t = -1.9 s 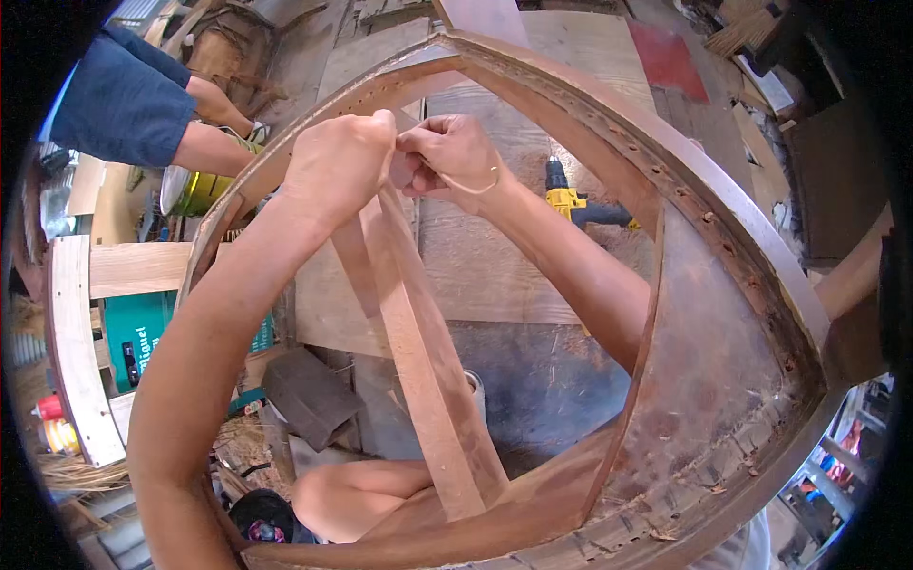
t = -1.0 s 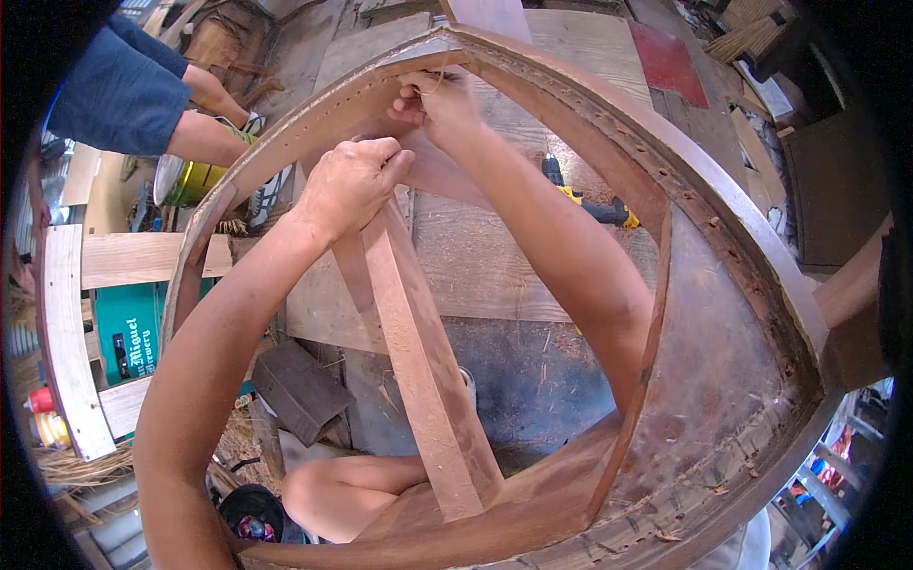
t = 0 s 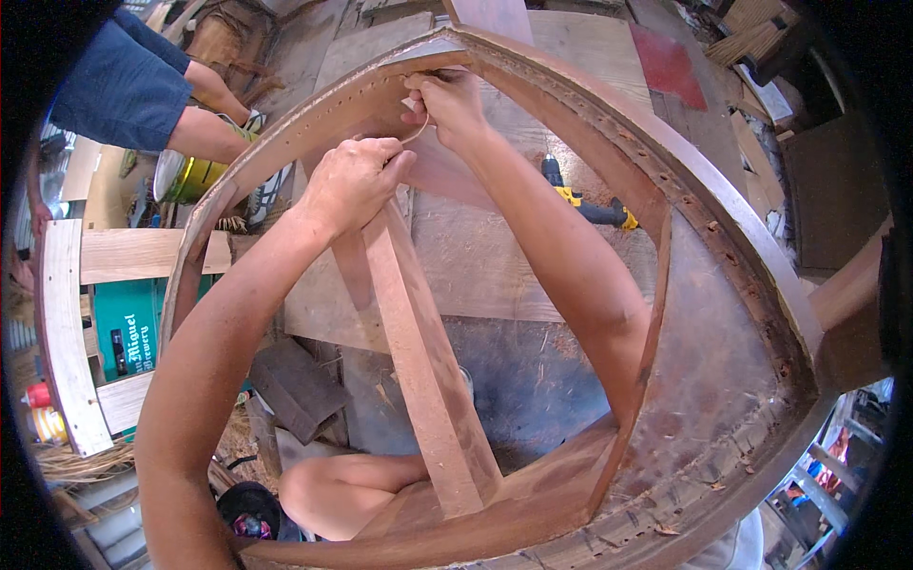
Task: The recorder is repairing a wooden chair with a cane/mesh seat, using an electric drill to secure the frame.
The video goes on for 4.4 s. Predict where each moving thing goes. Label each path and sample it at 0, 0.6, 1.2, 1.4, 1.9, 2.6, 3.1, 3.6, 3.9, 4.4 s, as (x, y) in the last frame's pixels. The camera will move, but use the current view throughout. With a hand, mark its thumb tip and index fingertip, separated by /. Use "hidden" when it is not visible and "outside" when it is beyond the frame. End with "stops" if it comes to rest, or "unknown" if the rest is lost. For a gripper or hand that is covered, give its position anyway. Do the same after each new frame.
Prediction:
wooden chair with cane back: (456, 299) (456, 297) (454, 297) (440, 286) (443, 287) (447, 292) stops
thin cane strand: (424, 121) (432, 120) (432, 134) (423, 114) (428, 124) (419, 125) (417, 106) (420, 114) (439, 111) (440, 127)
left hand: (409, 157)/(397, 164) (411, 157)/(396, 164) (402, 149)/(395, 150) (373, 74)/(380, 65) (364, 83)/(381, 56) (370, 74)/(381, 57) (374, 74)/(373, 64) stops
right hand: (405, 82)/(407, 80) (407, 82)/(409, 84) (404, 81)/(405, 84) (401, 80)/(401, 85) (404, 79)/(405, 83) (406, 83)/(403, 79) (417, 89)/(411, 86) (406, 77)/(411, 73) (427, 87)/(427, 81) (410, 86)/(408, 85)

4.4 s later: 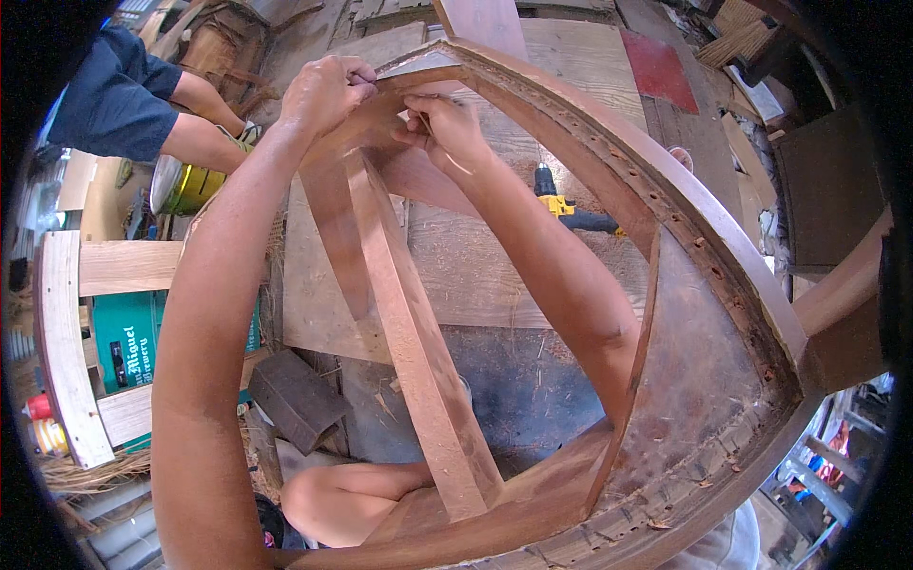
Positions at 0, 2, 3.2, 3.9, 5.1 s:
thin cane strand: (435, 140) (415, 107) (386, 100) (364, 43) (368, 40)
left hand: (366, 88)/(368, 76) (379, 106)/(382, 103) (352, 70)/(366, 42) (373, 45)/(365, 49) (378, 56)/(375, 58)
right hand: (405, 99)/(403, 99) (424, 128)/(422, 131) (377, 64)/(369, 71) (453, 266)/(456, 276) (450, 281)/(450, 290)

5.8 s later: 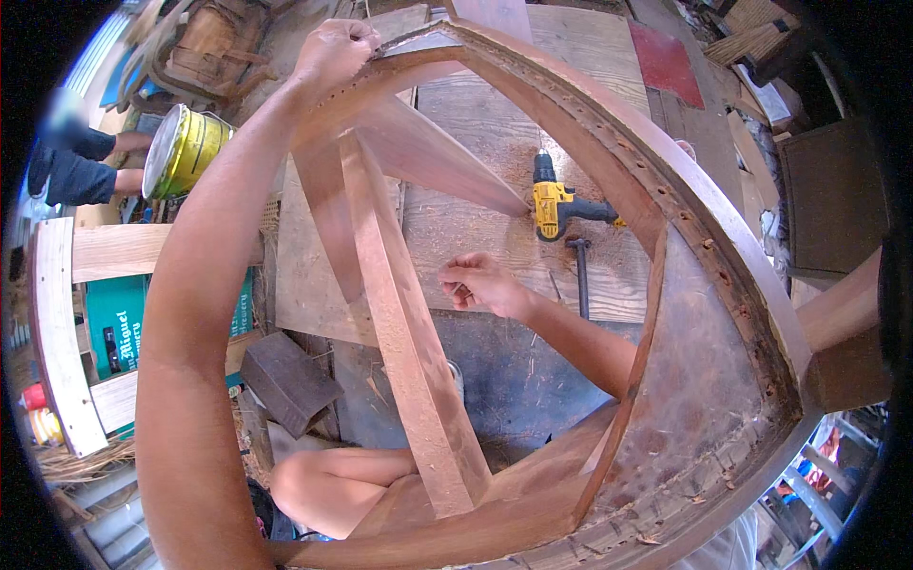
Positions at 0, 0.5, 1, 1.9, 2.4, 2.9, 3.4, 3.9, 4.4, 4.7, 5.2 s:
thin cane strand: (368, 20) (378, 28) hidden hidden hidden hidden (402, 24) (406, 14) (410, 6) (412, 1) outside
left hand: (376, 40)/(371, 46) (380, 40)/(378, 38) (356, 13)/(354, 14) outside (374, 2)/outside (386, 8)/(384, 6) (404, 24)/(400, 27) (403, 29)/(397, 29) outside outside outside

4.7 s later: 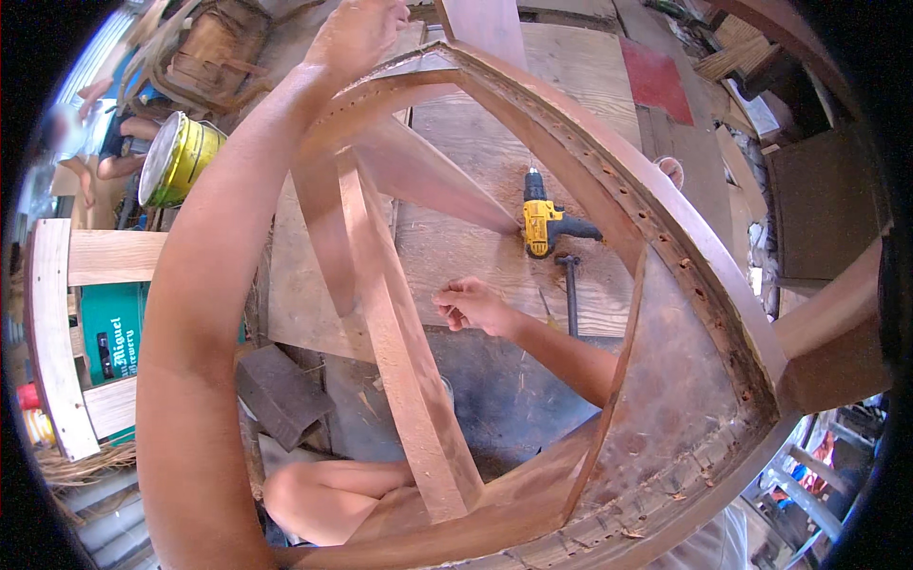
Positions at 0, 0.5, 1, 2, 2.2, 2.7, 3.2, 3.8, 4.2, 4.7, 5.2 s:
wooden chair with cane back: (431, 313) (431, 313) (431, 313) (431, 313) (431, 313) (429, 308) (436, 295) (419, 376) (438, 493) (374, 437) (313, 425)
thin cane strand: (411, 21) (416, 12) (401, 8) (405, 13) (412, 8) (416, 21) (289, 78) hidden (93, 435) (121, 528) outside
left hand: (397, 7)/(394, 3) (410, 10)/(408, 8) (407, 21)/(408, 16) (413, 24)/(408, 19) (419, 33)/(413, 32) (418, 39)/(414, 39) outside unknown
right hand: (436, 297)/(441, 307) (435, 298)/(441, 308) (439, 300)/(441, 309) (438, 301)/(442, 311) (437, 300)/(442, 311) (429, 298)/(433, 307) (472, 284)/(473, 292) (821, 327)/(791, 253) (817, 251)/(777, 194) (698, 83)/(664, 58) (629, 20)/(595, 19)

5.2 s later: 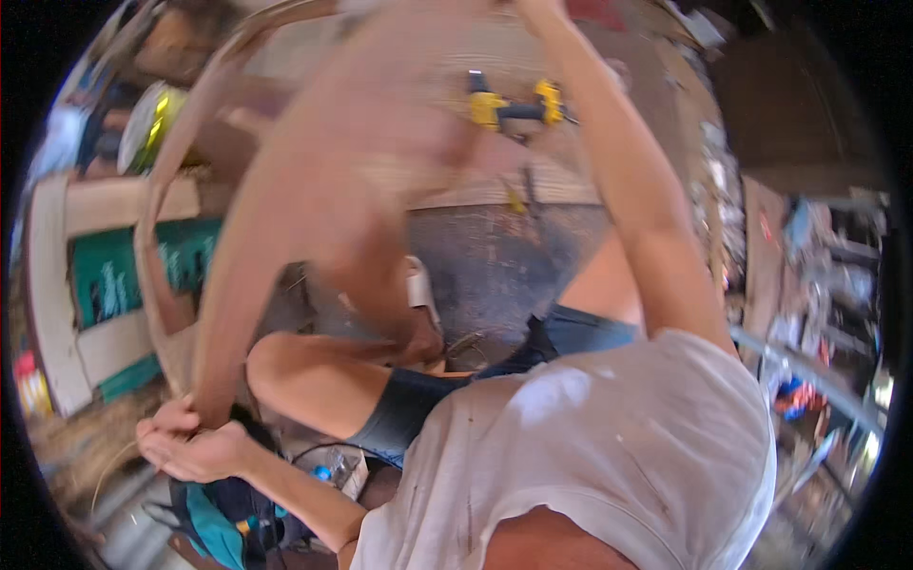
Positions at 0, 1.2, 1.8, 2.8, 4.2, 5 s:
wooden chair with cane back: (285, 164) (390, 162) (477, 245) (631, 233) (631, 233) (525, 161)
left hand: (143, 430)/(151, 404) (466, 394)/(481, 396) (577, 349)/(569, 363) (585, 382)/(576, 375) (547, 358)/(544, 340) (466, 433)/(395, 327)
right hand: outside (630, 32)/(611, 31) (598, 342)/(560, 302) (586, 284)/(581, 288) (558, 375)/(556, 373) (627, 262)/(622, 257)

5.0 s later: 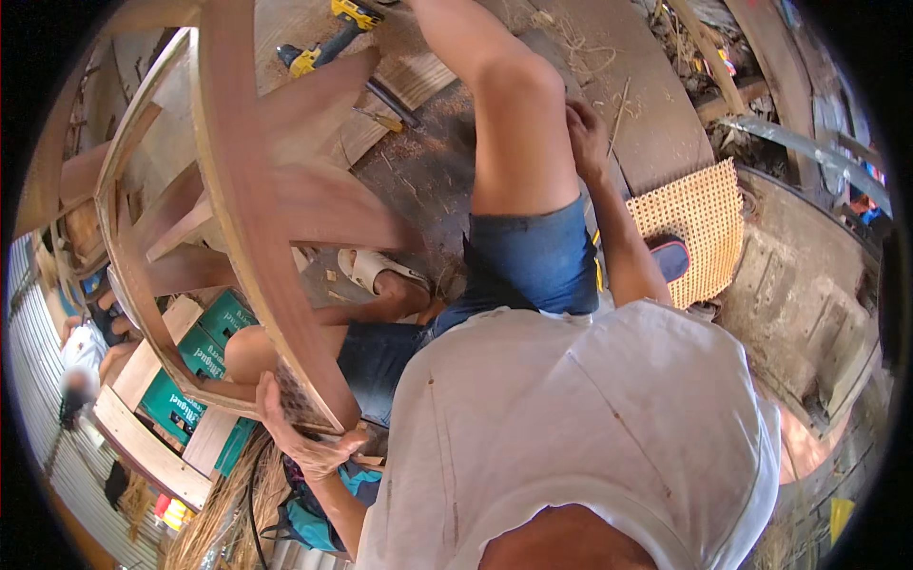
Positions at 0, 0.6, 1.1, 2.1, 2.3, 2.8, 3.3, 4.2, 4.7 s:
wooden chair with cane back: (207, 228) (200, 240) (222, 242) (195, 207) (222, 200) (210, 238) (198, 236) (176, 159) (180, 129)
yellow-handled cutting pliers: hidden hidden hidden hidden hidden hidden hidden (609, 295) (597, 270)
left hand: (370, 433)/(271, 379) (148, 359)/(142, 352) (142, 334)/(156, 327) (171, 321)/(195, 307) (179, 315)/(207, 293) (289, 321)/(247, 298) (262, 286)/(241, 276) (227, 276)/(231, 275) (194, 279)/(203, 263)
right hand: (565, 105)/(559, 100) (282, 227)/(304, 146) (318, 239)/(321, 171) (231, 4)/(244, 17) (227, 0)/(232, 9) (678, 93)/(655, 68) (631, 248)/(624, 256) (607, 230)/(599, 223) (568, 273)/(564, 268)

